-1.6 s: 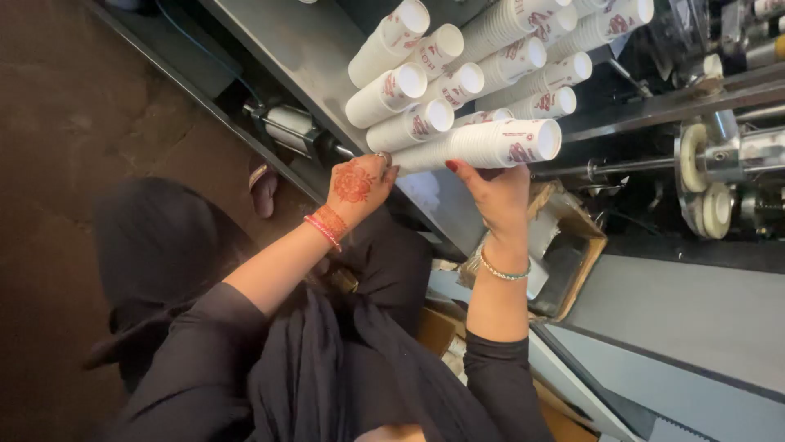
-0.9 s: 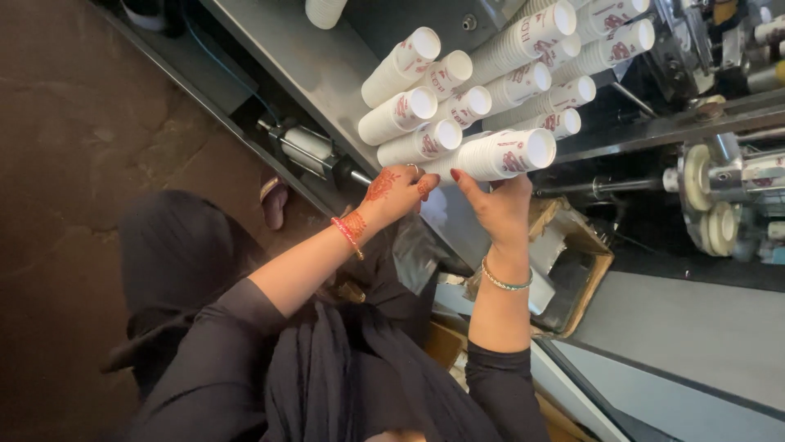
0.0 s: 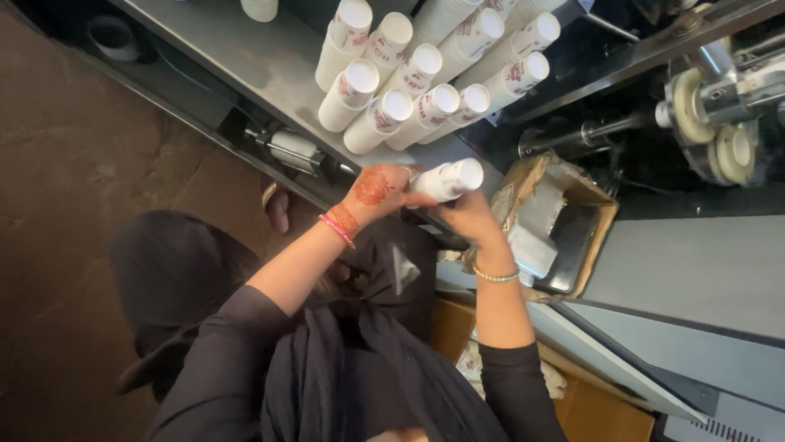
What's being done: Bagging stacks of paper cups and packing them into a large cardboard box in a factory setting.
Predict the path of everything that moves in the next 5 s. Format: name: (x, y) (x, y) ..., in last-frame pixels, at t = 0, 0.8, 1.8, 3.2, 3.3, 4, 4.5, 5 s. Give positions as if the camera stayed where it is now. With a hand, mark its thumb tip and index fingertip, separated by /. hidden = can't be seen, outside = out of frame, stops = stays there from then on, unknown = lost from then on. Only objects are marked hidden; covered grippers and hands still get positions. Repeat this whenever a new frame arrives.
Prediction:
stack of paper cups: (512, 82) (512, 82) (525, 73) (431, 166) (433, 166) (426, 170) (456, 134) (456, 134)
stack of paper cups: (513, 52) (513, 52) (513, 52) (513, 52) (513, 52) (513, 52) (520, 86) (483, 195)
stack of paper cups: (444, 183) (407, 144) (400, 144) stops
clear plastic bag: (400, 262) hidden (381, 262) (390, 251) (407, 252) (406, 265) (395, 261) (385, 258)
left hand: (432, 201)/(419, 171) (387, 168)/(378, 170) (402, 205)/(386, 210) (412, 187)/(400, 192) (417, 185)/(404, 191) (420, 200)/(408, 204) (421, 189)/(422, 187) (446, 213)/(433, 194)
right hand: (430, 212)/(433, 182) (414, 150)/(428, 115) (542, 65)/(572, 47) (435, 181)/(453, 146) (435, 181)/(453, 147) (559, 67)/(603, 38) (530, 80)/(557, 54) (486, 216)/(501, 175)

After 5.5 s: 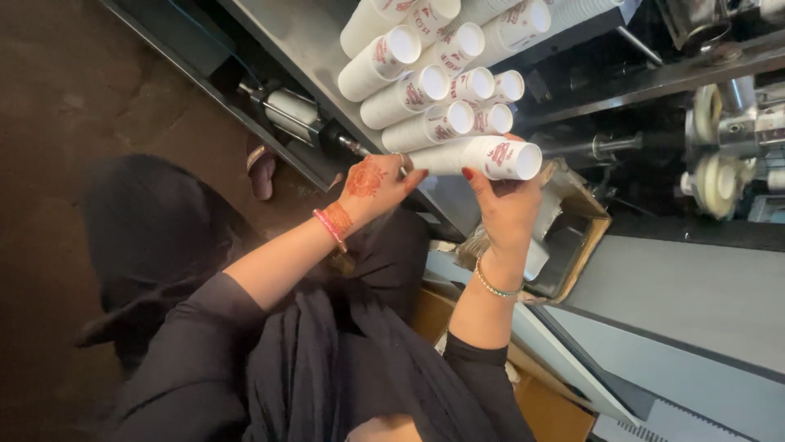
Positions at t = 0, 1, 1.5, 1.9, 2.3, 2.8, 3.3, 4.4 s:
stack of paper cups: (472, 157) (449, 155) (456, 159) (456, 159) (456, 159) (456, 159) (431, 175) (489, 310)
short stack of paper cups: hidden (555, 143) (509, 135) stops
clear plastic bag: (383, 239) (408, 244) (414, 266) (447, 277) (465, 255) (449, 249) (487, 168) (491, 310)
left hand: (425, 175)/(407, 173) (435, 181)/(409, 186) (443, 200)/(431, 210) (434, 218)/(435, 216) (427, 214)/(428, 209) (443, 242)/(432, 237) (413, 164)/(413, 163) (449, 258)/(450, 247)
right hand: (466, 171)/(503, 140) (525, 141)/(565, 136) (444, 240)/(449, 221) (484, 269)/(469, 271) (459, 249)/(451, 247) (446, 200)/(446, 206) (454, 169)/(457, 155) (492, 314)/(503, 307)

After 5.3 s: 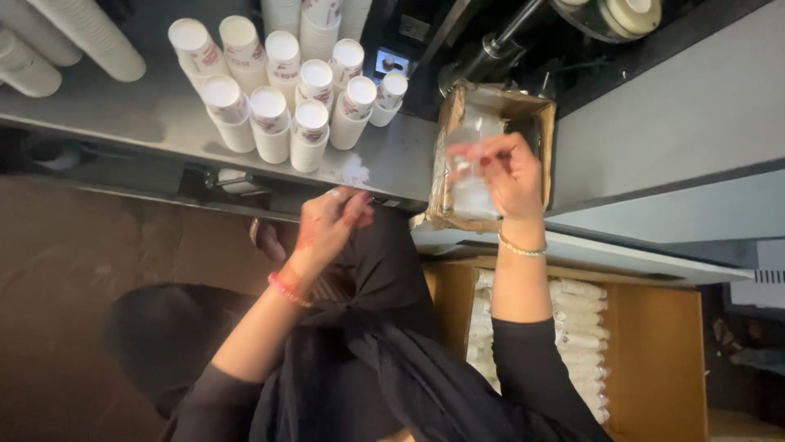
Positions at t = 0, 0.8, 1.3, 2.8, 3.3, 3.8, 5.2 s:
stack of paper cups: (352, 113) (344, 117) (334, 153) (361, 178) (367, 275) (422, 263) hidden
clear plastic bag: (473, 166) (377, 282) (373, 241) (390, 167) (366, 283) (422, 264) hidden
left hand: (361, 196)/(364, 197) (350, 225)/(329, 236) (351, 233)/(362, 220) (327, 185)/(331, 187) (349, 201)/(354, 197) (388, 251)/(387, 238) (347, 222)/(348, 214)
right hand: (488, 158)/(485, 156) (352, 116)/(366, 100) (372, 212)/(359, 194) (376, 162)/(367, 156) (369, 222)/(367, 218) (435, 270)/(448, 259) (370, 239)/(382, 232)

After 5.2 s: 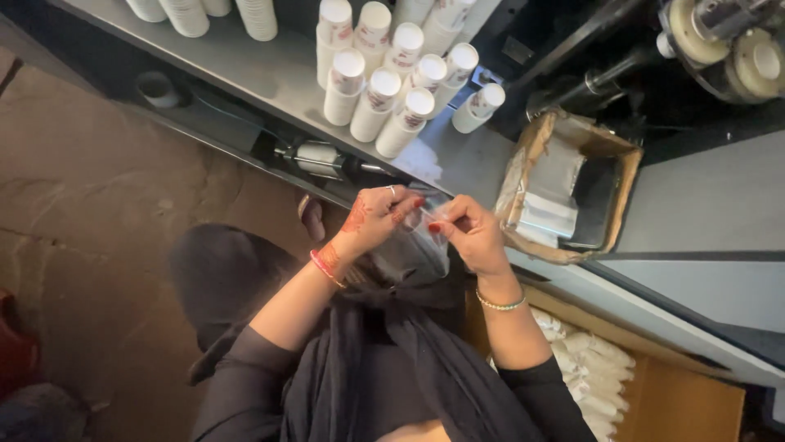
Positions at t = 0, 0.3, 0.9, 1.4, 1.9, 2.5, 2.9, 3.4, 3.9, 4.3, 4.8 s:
stack of paper cups: (454, 76) (454, 76) (454, 76) (434, 140) (441, 138) (441, 138) (441, 138) (427, 217) (433, 287) (536, 320) hidden
clear plastic bag: (417, 246) (401, 209) (416, 237) (415, 241) (428, 260) (427, 280) (462, 190) (427, 242) (429, 289) (535, 319) hidden
clear plastic bag: hidden hidden hidden hidden hidden hidden hidden hidden hidden (367, 279) (307, 242)
left hand: (420, 207)/(422, 200) (341, 179)/(351, 169) (414, 193)/(395, 204) (412, 221)/(413, 219) (418, 210)/(429, 192) (439, 248)/(432, 242) (435, 133)/(441, 133) (407, 177)/(408, 174) (434, 268)/(433, 237) (371, 237)/(375, 235) (282, 217)/(287, 217)
right hand: (439, 227)/(452, 223) (439, 217)/(448, 214) (452, 119)/(458, 119) (443, 140)/(461, 119) (434, 221)/(434, 215) (424, 204)/(427, 207) (480, 109)/(481, 111) (434, 163)/(432, 159) (462, 208)/(468, 209) (530, 308)/(550, 303) (341, 354)/(363, 350)

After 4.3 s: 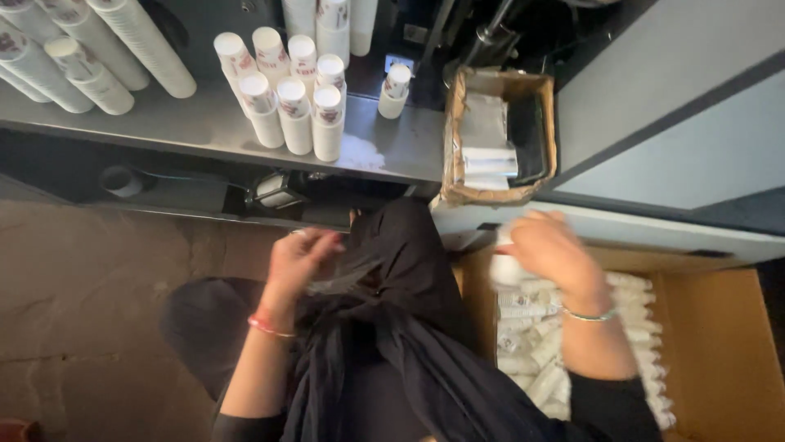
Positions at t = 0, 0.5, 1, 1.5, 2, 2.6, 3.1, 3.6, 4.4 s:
clear plastic bag: (343, 277) (290, 270) (304, 267) (282, 278) (284, 279) (298, 266) (306, 274) (297, 267) hidden
left hand: (334, 238)/(338, 236) (259, 253)/(264, 252) (269, 255)/(273, 255) (269, 253)/(274, 255) (269, 255)/(275, 254) (271, 252)/(277, 252) (273, 251)/(279, 252) (277, 250)/(283, 252) (251, 404)/(255, 406)
right hand: (499, 253)/(516, 242) (343, 357)/(365, 348) outside (624, 367)/(656, 399) (549, 336)/(556, 370) (370, 383)/(348, 407) (330, 387)/(316, 400) unknown

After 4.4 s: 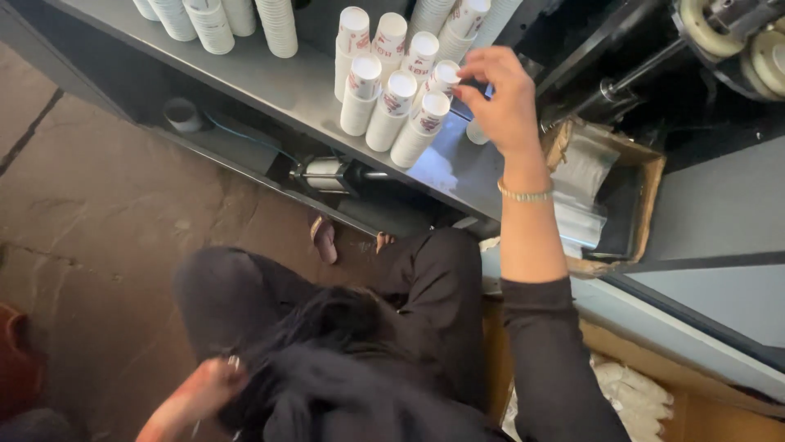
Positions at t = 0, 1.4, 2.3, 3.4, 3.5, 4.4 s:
stack of paper cups: (439, 81) (447, 147) (447, 147) (433, 282) (437, 282) hidden
clear plastic bag: hidden (424, 264) (510, 319) (430, 286) (435, 287) hidden
left hand: (239, 377)/(243, 379) (398, 220)/(401, 220) (446, 270)/(437, 267) (430, 204)/(435, 198) (439, 237)/(445, 225) (437, 250)/(434, 247)
right hand: (457, 96)/(461, 80) (454, 276)/(447, 277) (437, 235)/(442, 238) (441, 226)/(441, 223) (463, 228)/(466, 225) (587, 192)/(589, 191)

